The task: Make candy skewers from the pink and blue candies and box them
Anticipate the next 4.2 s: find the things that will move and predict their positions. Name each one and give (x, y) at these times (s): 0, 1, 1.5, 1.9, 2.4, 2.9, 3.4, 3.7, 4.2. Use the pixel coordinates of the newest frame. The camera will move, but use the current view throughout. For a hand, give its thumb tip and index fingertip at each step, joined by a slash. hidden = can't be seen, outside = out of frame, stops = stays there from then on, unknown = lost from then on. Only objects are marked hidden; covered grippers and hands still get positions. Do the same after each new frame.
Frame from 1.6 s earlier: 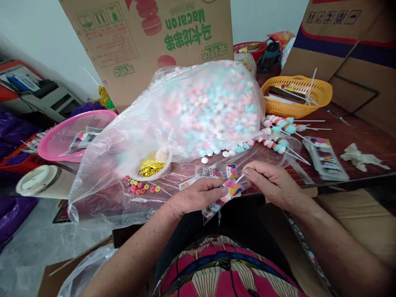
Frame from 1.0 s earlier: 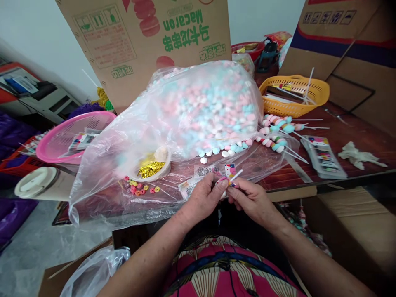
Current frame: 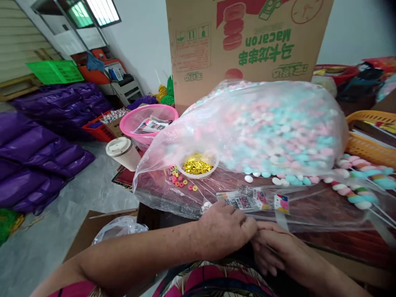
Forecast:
wrapped candy skewer: (207, 207) (194, 210) (240, 216) (247, 239) (246, 239) (249, 243) (250, 244) (295, 194) (228, 234)
gold twist tie: hidden (206, 165) (264, 199) (250, 208) (250, 209) (256, 217) (253, 218) hidden hidden
left hand: (243, 234)/(245, 230) (198, 189)/(201, 195) (252, 195)/(248, 200) (261, 218)/(257, 223) (261, 218)/(256, 232) (262, 219)/(253, 211) (262, 212)/(256, 218) (269, 203)/(256, 191) (235, 165)/(266, 188)
right hand: (247, 235)/(253, 251) (213, 166)/(220, 174) (268, 205)/(271, 219) (259, 219)/(252, 219) (259, 221)/(255, 218) (253, 222)/(255, 228) (258, 224)/(253, 231) (301, 201)/(294, 211) (266, 201)/(272, 216)

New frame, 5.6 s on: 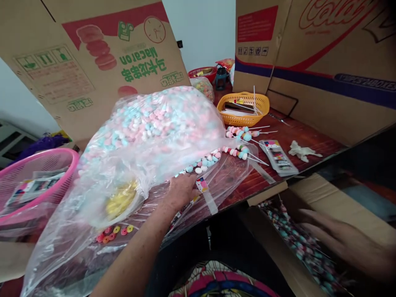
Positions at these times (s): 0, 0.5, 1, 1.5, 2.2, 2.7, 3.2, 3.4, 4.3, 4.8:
clear printed candy wrapper: (191, 196) (191, 190) (209, 190) (197, 175) (186, 193) (203, 207) (204, 207) (205, 206) (204, 211) (196, 231)
pink and blue candy skewer: (235, 153) (235, 153) (235, 153) (237, 150) (224, 180) (222, 199) (214, 203) (215, 204) (205, 211) (195, 239)
left hand: (198, 190)/(197, 185) (192, 185)/(193, 179) (210, 193)/(209, 190) (199, 183)/(199, 193) (184, 197)/(187, 198) (218, 225)/(206, 202) (214, 229)/(209, 194) (208, 213)/(200, 203) (209, 219)/(212, 191) (202, 212)/(208, 216)

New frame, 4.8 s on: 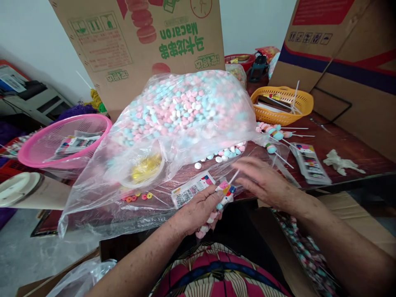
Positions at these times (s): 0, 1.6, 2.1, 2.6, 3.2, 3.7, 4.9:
pink and blue candy skewer: (214, 214) (108, 221) (74, 197) (113, 211) (183, 215) (190, 229) (183, 205)
gold twist tie: hidden hidden hidden (150, 168) (190, 190) (199, 200) (186, 228)
left hand: (225, 192)/(227, 199) (138, 217)/(146, 219) (100, 196)/(106, 193) (139, 192)/(146, 194) (197, 197)/(198, 203) (206, 208)/(206, 214) (153, 184)/(198, 197)
right hand: (240, 179)/(234, 176) (161, 194)/(175, 200) (148, 169)/(150, 174) (157, 170)/(160, 175) (199, 193)/(187, 175) (205, 211)/(198, 210) (201, 200)/(206, 213)

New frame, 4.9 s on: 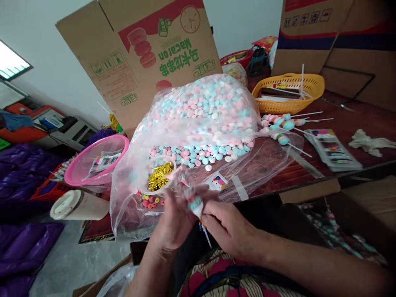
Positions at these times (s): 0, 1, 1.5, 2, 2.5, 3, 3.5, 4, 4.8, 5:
pink and blue candy skewer: (192, 198) (222, 184) hidden hidden hidden hidden hidden hidden hidden hidden
clear printed candy wrapper: hidden hidden (210, 183) (209, 182) (222, 174) (224, 167) (227, 153) (230, 148) (225, 155) (225, 156)
pink and blue candy skewer: hidden hidden hidden hidden hidden hidden hidden hidden (280, 132) (260, 150)
left hand: (166, 184)/(208, 194) (248, 209)/(250, 212) (211, 171)/(208, 177) (210, 173)/(211, 177) (216, 164)/(216, 167) (220, 160)/(220, 163) (227, 154)/(225, 159) (228, 151)/(225, 152) (212, 160)/(218, 160) (214, 159)/(219, 162)
right hand: (212, 196)/(217, 208) (257, 206)/(259, 216) (308, 199)/(299, 201) (233, 171)/(231, 169) (226, 160)/(226, 160) (229, 157)/(227, 156) (235, 144)/(239, 155) (236, 141)/(242, 153) (311, 135)/(299, 131) (308, 148)/(289, 145)

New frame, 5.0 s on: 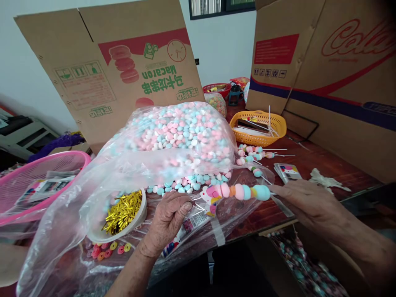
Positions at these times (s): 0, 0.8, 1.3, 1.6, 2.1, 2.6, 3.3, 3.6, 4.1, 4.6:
clear printed candy wrapper: (201, 200) (210, 218) (211, 228) (218, 228) (226, 230) (211, 234) (185, 281) (178, 286) hidden hidden
pink and blue candy skewer: (238, 192) (227, 214) (229, 225) (224, 226) (223, 233) (205, 238) (183, 290) (177, 294) (139, 289) (107, 286)
left hand: (189, 205)/(195, 206) (221, 236)/(210, 221) (227, 257)/(219, 242) (235, 254)/(223, 234) (237, 245)/(231, 215) unknown
right hand: (283, 197)/(265, 192) (269, 208)/(251, 209) (271, 212)/(249, 210) (258, 221)/(247, 223) (241, 234)/(241, 244) (234, 220)/(240, 233) (195, 247)/(200, 257) (185, 233)/(193, 237) (170, 275)/(173, 284) (123, 220)/(127, 224)

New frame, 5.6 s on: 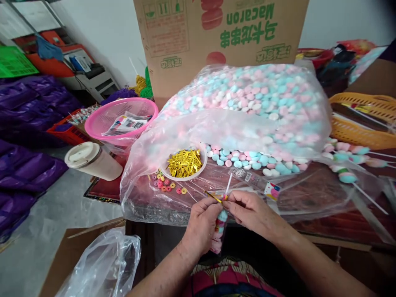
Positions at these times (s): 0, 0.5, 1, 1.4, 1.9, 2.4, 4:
pink and blue candy skewer: (219, 227) (236, 250) (265, 191) (283, 170) (317, 210) hidden hidden
gold twist tie: (215, 198) (244, 226) hidden hidden hidden hidden hidden
clear printed candy wrapper: hidden hidden hidden (288, 184) (288, 184) (279, 177) (291, 186)
left hand: (222, 204)/(223, 211) (249, 231)/(245, 225) (245, 195)/(228, 182) (240, 198)/(254, 233) (299, 231)/(289, 234) (264, 179)/(264, 177) (258, 190)/(269, 192)
right hand: (220, 201)/(229, 213) (245, 231)/(237, 235) (271, 202)/(262, 209) (274, 202)/(271, 216) (313, 225)/(292, 209) outside outside

